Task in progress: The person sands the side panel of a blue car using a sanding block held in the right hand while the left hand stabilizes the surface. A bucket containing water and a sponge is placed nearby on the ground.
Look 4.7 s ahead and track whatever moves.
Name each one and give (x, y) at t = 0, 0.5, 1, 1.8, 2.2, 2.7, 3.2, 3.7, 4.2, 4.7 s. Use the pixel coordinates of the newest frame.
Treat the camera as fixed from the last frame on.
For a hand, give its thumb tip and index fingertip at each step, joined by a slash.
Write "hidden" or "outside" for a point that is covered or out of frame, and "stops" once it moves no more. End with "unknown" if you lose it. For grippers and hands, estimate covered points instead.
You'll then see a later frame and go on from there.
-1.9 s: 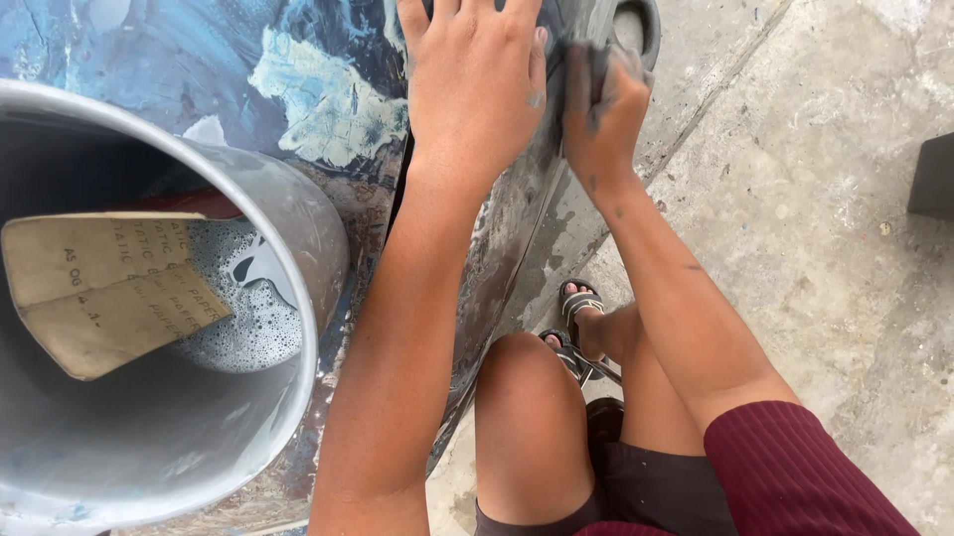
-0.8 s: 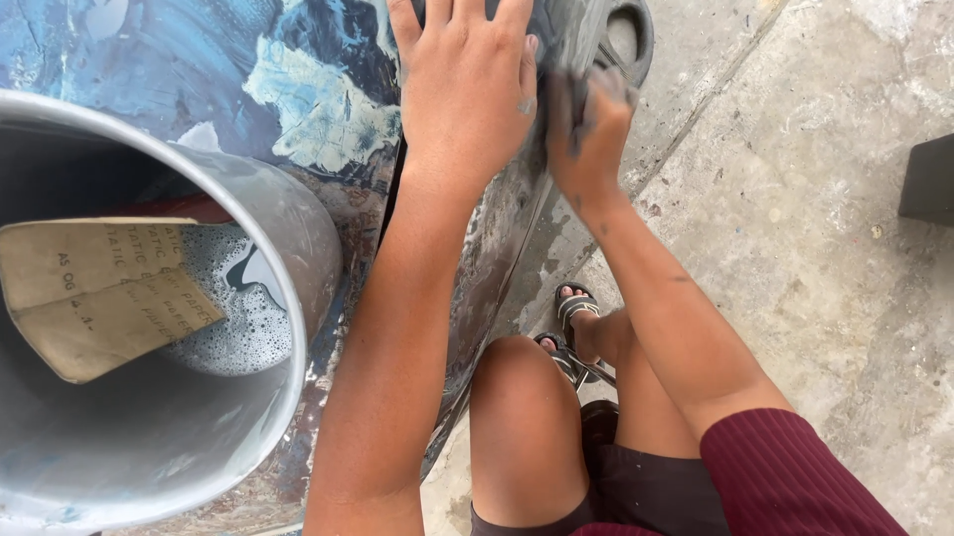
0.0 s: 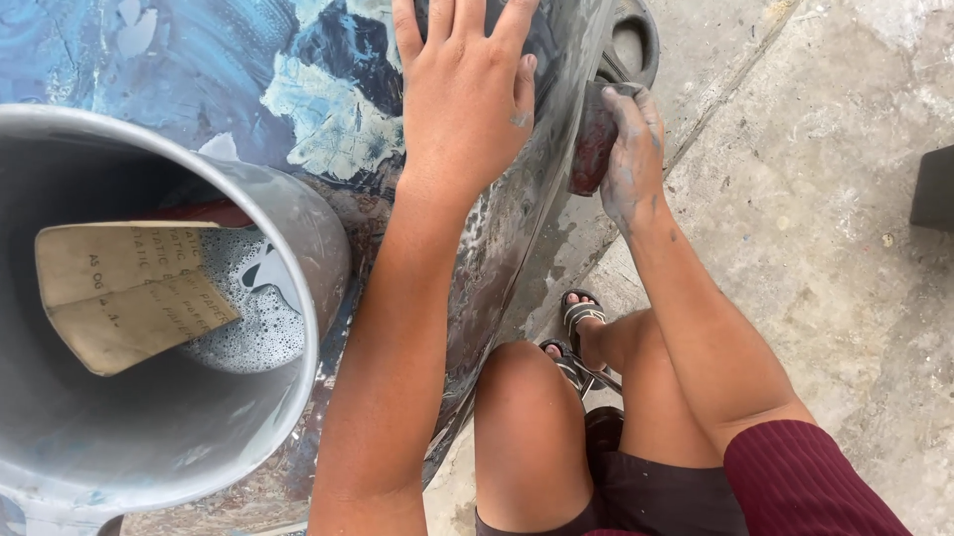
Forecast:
dark reddish-brown sanding block: (592, 141) (587, 114) (601, 90) (601, 84) (571, 128) (586, 125) (606, 137) (587, 119) (581, 122) (584, 129)
left hand: (517, 49)/outside (525, 52)/outside (526, 54)/outside (523, 53)/outside (526, 52)/outside (536, 57)/outside (555, 95)/outside (547, 73)/outside (529, 50)/outside (525, 52)/outside
right hand: (607, 92)/(611, 86) (569, 97)/(576, 124) (575, 72)/(589, 120) (575, 66)/(580, 110) (561, 87)/(573, 136) (608, 59)/(599, 101) (632, 66)/(594, 85) (586, 105)/(616, 75) (574, 119)/(589, 80) (567, 166)/(562, 101)

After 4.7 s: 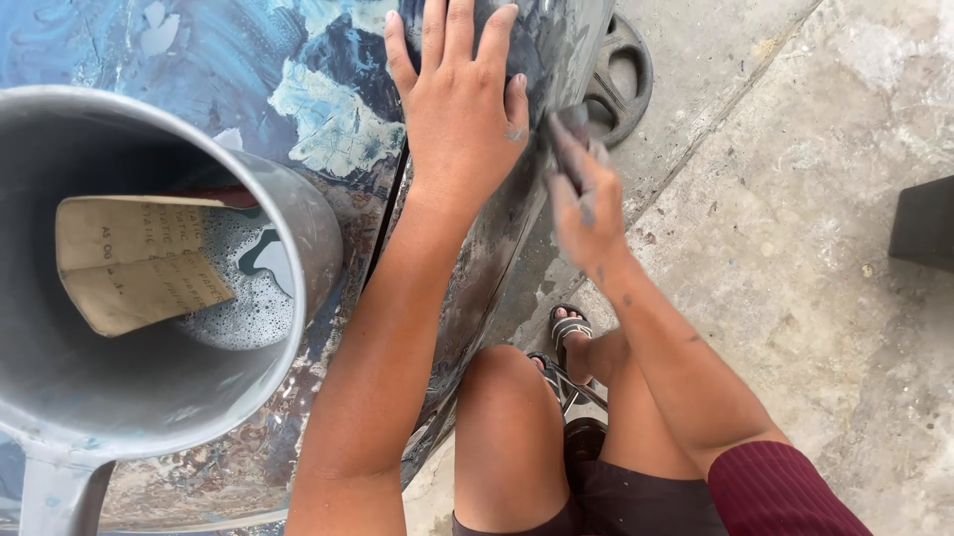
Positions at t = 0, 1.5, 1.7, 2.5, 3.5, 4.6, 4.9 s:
dark reddish-brown sanding block: (568, 146) (546, 181) (543, 180) (561, 151) (547, 180) (544, 187) (546, 179)
left hand: (515, 73)/(508, 15) (522, 69)/(515, 1) (523, 73)/outside (524, 74)/outside (524, 74)/outside (522, 77)/(518, 17) (523, 76)/(522, 18)
right hand: (551, 179)/(549, 119) (534, 201)/(532, 126) (530, 196)/(532, 126) (536, 183)/(546, 116) (530, 199)/(539, 137) stops

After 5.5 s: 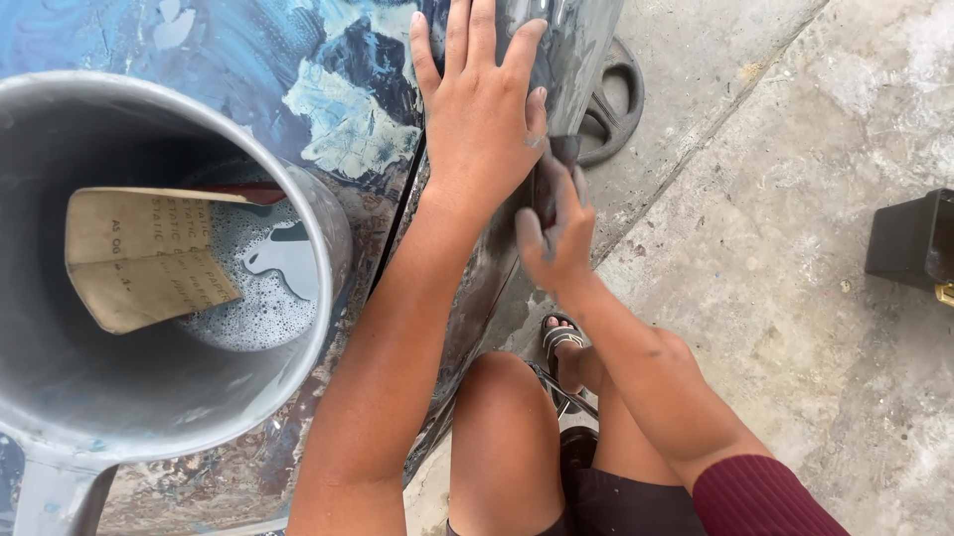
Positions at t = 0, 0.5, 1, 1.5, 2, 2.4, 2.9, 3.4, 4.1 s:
dark reddish-brown sanding block: (552, 185) (549, 190) (557, 168) (548, 172) (543, 207) (553, 173) (544, 191) (539, 217) (547, 178)
left hand: (530, 86)/(534, 28) (534, 86)/(537, 24) (531, 88)/(535, 24) (533, 87)/(535, 25) (534, 90)/(538, 25) (534, 87)/(538, 23) (534, 86)/(538, 8) stops
right hand: (537, 205)/(542, 141) (542, 197)/(542, 135) (550, 185)/(544, 123) (542, 185)/(537, 130) (543, 206)/(534, 150) (550, 181)/(544, 120) (543, 194)/(537, 140) (533, 197)/(533, 144) (540, 177)/(543, 126)

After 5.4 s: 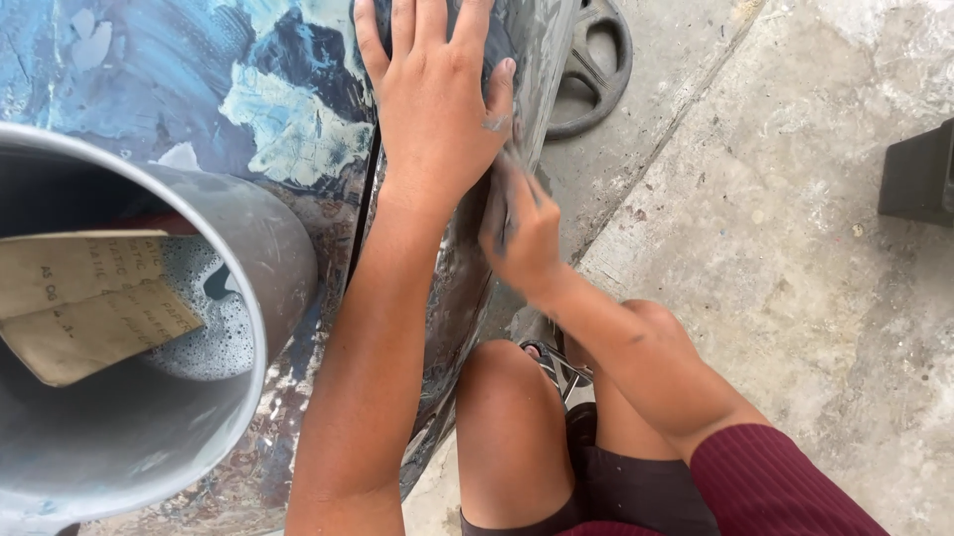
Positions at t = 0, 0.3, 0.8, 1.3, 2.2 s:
dark reddish-brown sanding block: (504, 205) (512, 204) (518, 182) (532, 143) (527, 155)
right hand: (506, 185)/(499, 135) (508, 177)/(501, 134) (517, 155)/(507, 112) (525, 130)/(519, 83) (524, 146)/(519, 97)

